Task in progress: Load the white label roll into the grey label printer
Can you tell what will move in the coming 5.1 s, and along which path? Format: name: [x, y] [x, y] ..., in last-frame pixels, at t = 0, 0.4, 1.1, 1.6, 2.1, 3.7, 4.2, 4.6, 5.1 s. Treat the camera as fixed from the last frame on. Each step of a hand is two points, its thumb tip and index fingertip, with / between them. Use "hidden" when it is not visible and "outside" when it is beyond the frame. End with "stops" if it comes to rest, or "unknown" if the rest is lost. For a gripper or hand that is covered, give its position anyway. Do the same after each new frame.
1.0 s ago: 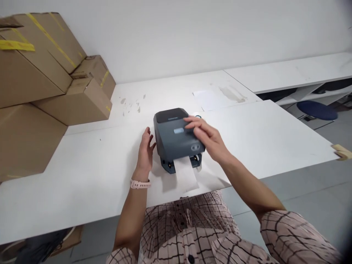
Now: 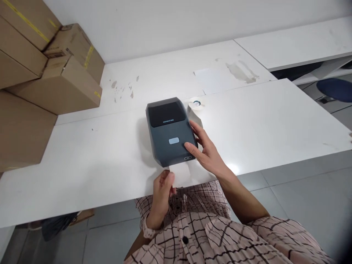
grey label printer with hinged lid: [171, 133] [171, 133] [169, 131] [160, 113] [160, 109] stops
large white label roll: [196, 106] [196, 106] [196, 106] [196, 106] [196, 106] [198, 100] [168, 125] stops
small white paper roll: [168, 132] [168, 132] [168, 132] [168, 132] [169, 129] [213, 123] stops
left hand: [172, 170]/[173, 179] [178, 174]/[176, 185] [138, 148]/[137, 131] [162, 130]/[149, 115] [159, 132]/[138, 114] [157, 132]/[140, 113] unknown
right hand: [186, 144]/[189, 121] [182, 153]/[177, 138] [189, 157]/[190, 113] [143, 40]/outside [169, 130]/[166, 129] [196, 106]/[187, 92] [166, 139]/[159, 125] [163, 140]/[156, 126] [176, 183]/[161, 153]

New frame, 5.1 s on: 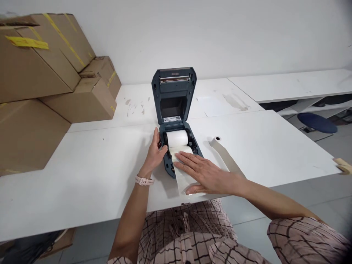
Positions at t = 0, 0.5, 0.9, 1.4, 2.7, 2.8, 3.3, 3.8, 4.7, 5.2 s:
grey label printer with hinged lid: [174, 123] [174, 123] [174, 124] [179, 129] [184, 145] [184, 145] [184, 145] [184, 145] [183, 131] [175, 125]
left hand: [168, 143]/[156, 126] [169, 142]/[158, 128] [179, 152]/[160, 129] [147, 134]/[151, 130] [176, 177]/[173, 180] [188, 186]/[184, 194] [166, 178]/[170, 183] [169, 169]/[159, 153] [158, 133]/[154, 123] [170, 144]/[161, 132]
right hand: [187, 195]/[175, 162] [194, 175]/[179, 153] [194, 69]/[191, 57] [211, 80]/[191, 93] [197, 151]/[197, 135] [197, 151]/[197, 136] [182, 167]/[177, 154] [203, 170]/[208, 146] [211, 113]/[205, 93] [183, 81]/[189, 61]

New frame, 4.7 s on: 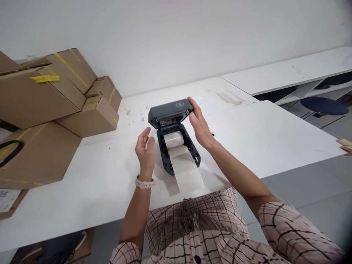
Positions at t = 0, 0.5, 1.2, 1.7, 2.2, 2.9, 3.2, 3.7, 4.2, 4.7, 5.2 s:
grey label printer with hinged lid: [173, 132] [169, 128] [170, 127] [170, 127] [170, 127] [170, 127] [170, 127] [170, 127] [170, 127] [177, 145] [177, 146]
large white label roll: [173, 139] [173, 139] [186, 127] [195, 125] stops
small white paper roll: [211, 137] [211, 137] [211, 137] [211, 137] [196, 141] [174, 146] stops
left hand: [153, 137]/[149, 128] [167, 145]/[159, 136] [163, 149]/[162, 138] [163, 148]/[161, 137] [163, 148]/[161, 137] [166, 147]/[161, 137] [169, 144]/[161, 135] [169, 144]/[162, 135] [159, 140]/[163, 135] [168, 149]/[156, 139] [169, 160]/[160, 152]
right hand: [190, 113]/[186, 97] [168, 90]/[171, 73] [190, 132]/[171, 112] [198, 129]/[190, 113] unknown

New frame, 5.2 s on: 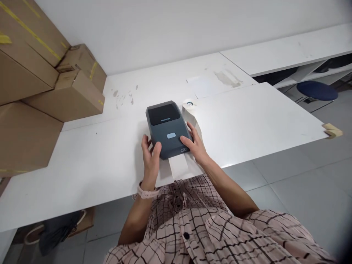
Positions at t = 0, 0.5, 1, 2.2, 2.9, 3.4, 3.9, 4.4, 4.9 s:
grey label printer with hinged lid: [168, 131] [169, 134] [168, 134] [162, 111] stops
large white label roll: [189, 107] [189, 107] [189, 107] [189, 107] [189, 107] [189, 107] [189, 107] [190, 105] [166, 124]
small white paper roll: [167, 131] [167, 131] [167, 131] [167, 131] [165, 129] [231, 127] [212, 127] stops
right hand: [180, 136]/[185, 122] [180, 140]/[180, 124] [178, 150]/[177, 130] [152, 62]/[169, 41] [163, 135]/[160, 133] [232, 134]/[225, 125] [216, 123]/[207, 110] [189, 111]/[183, 101] [168, 134]/[161, 125]

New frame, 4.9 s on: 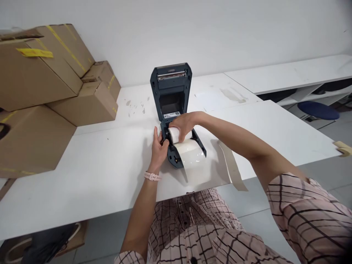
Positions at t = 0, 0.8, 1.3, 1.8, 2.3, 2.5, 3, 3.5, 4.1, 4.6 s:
grey label printer with hinged lid: [173, 119] [173, 119] [173, 119] [178, 125] [179, 137] [180, 137] [182, 138] stops
left hand: [167, 139]/[154, 127] [170, 137]/[157, 126] [182, 153]/[162, 139] [160, 148]/[153, 140] unknown
right hand: [181, 143]/[174, 134] [189, 181]/[176, 152] [203, 93]/[195, 89] [210, 87]/[191, 92] [200, 144]/[199, 134] [199, 146]/[197, 136] [198, 147]/[200, 135] [199, 146]/[200, 134] [193, 159]/[190, 143] [217, 149]/[210, 133]

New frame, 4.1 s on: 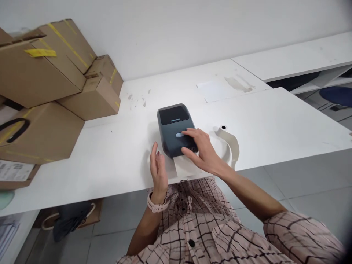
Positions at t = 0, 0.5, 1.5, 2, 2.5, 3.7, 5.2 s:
grey label printer with hinged lid: [177, 130] [178, 129] [170, 111] stops
large white label roll: hidden hidden [173, 124] [189, 104] [203, 114] stops
small white paper roll: [222, 131] [222, 131] [222, 131] [222, 131] [222, 131] [174, 130] [176, 131]
left hand: [160, 154]/[157, 144] [160, 149]/[157, 134] [164, 133]/[163, 126] [163, 132]/[162, 126] [163, 133]/[162, 126] [165, 132]/[162, 126] [169, 129]/[163, 123]
right hand: [182, 149]/[181, 134] [204, 139]/[201, 124] [173, 133]/[160, 116] [198, 117]/[183, 96] [204, 119]/[201, 104] [176, 133]/[169, 130] [183, 155]/[174, 149]

